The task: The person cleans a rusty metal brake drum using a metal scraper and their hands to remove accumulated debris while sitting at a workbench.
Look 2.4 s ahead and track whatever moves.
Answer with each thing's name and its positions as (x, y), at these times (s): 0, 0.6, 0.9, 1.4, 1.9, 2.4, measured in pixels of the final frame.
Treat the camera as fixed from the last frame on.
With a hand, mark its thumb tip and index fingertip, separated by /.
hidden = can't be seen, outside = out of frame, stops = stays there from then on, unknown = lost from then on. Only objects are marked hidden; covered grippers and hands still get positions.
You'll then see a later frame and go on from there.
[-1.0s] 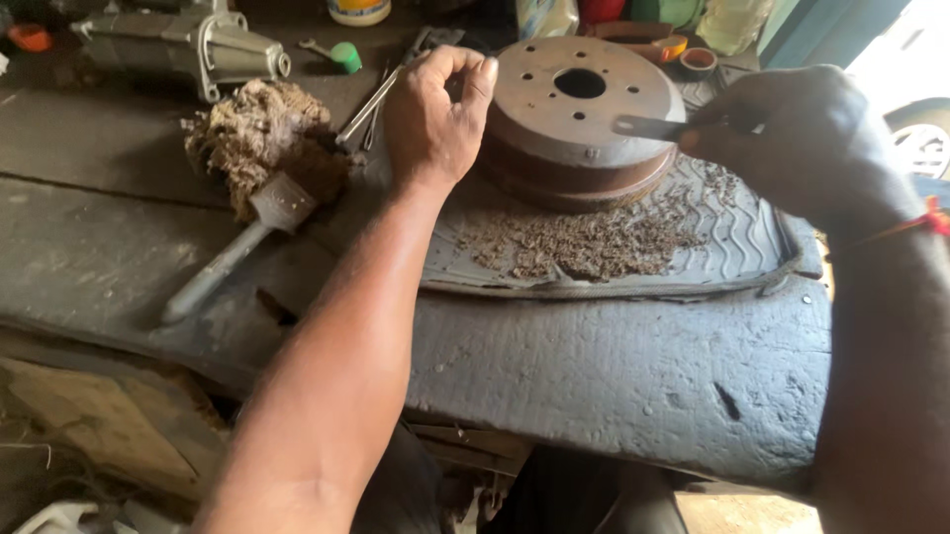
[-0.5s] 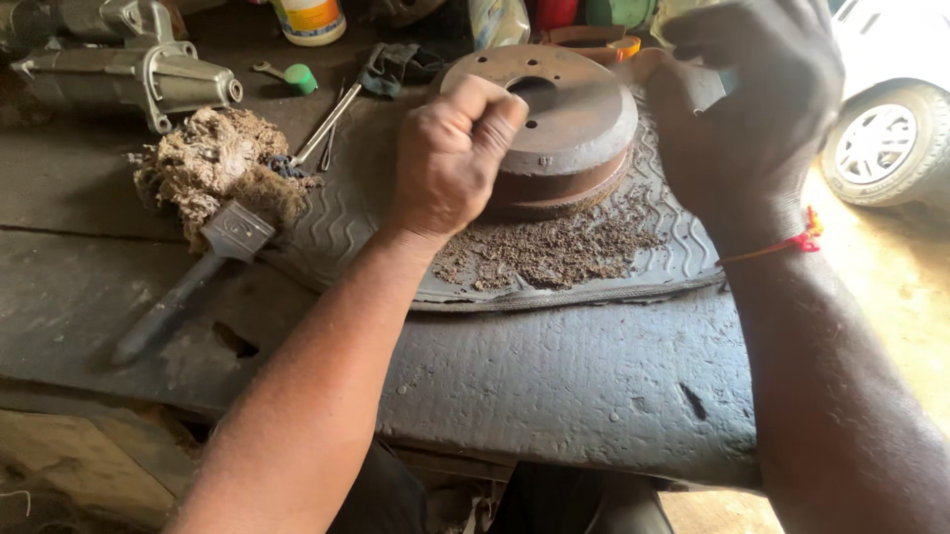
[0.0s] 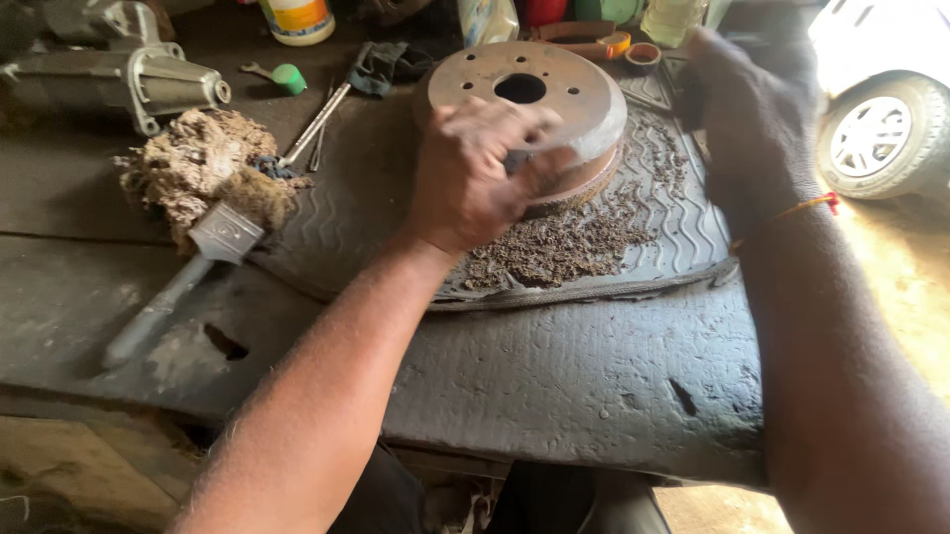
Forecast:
flat metal scraper: (686, 92) (668, 110) (674, 102) (658, 119) (657, 123) (658, 114)
left hand: (568, 160)/(555, 129) (443, 86)/(430, 83) (442, 86)/(427, 81) (445, 90)/(429, 84) (442, 89)/(427, 82) (437, 86)/(422, 81)
right hand: (699, 41)/(716, 23) (689, 70)/(722, 42) (716, 59)/(735, 31) (698, 75)/(725, 43) (694, 78)/(713, 64) (683, 72)/(705, 64)

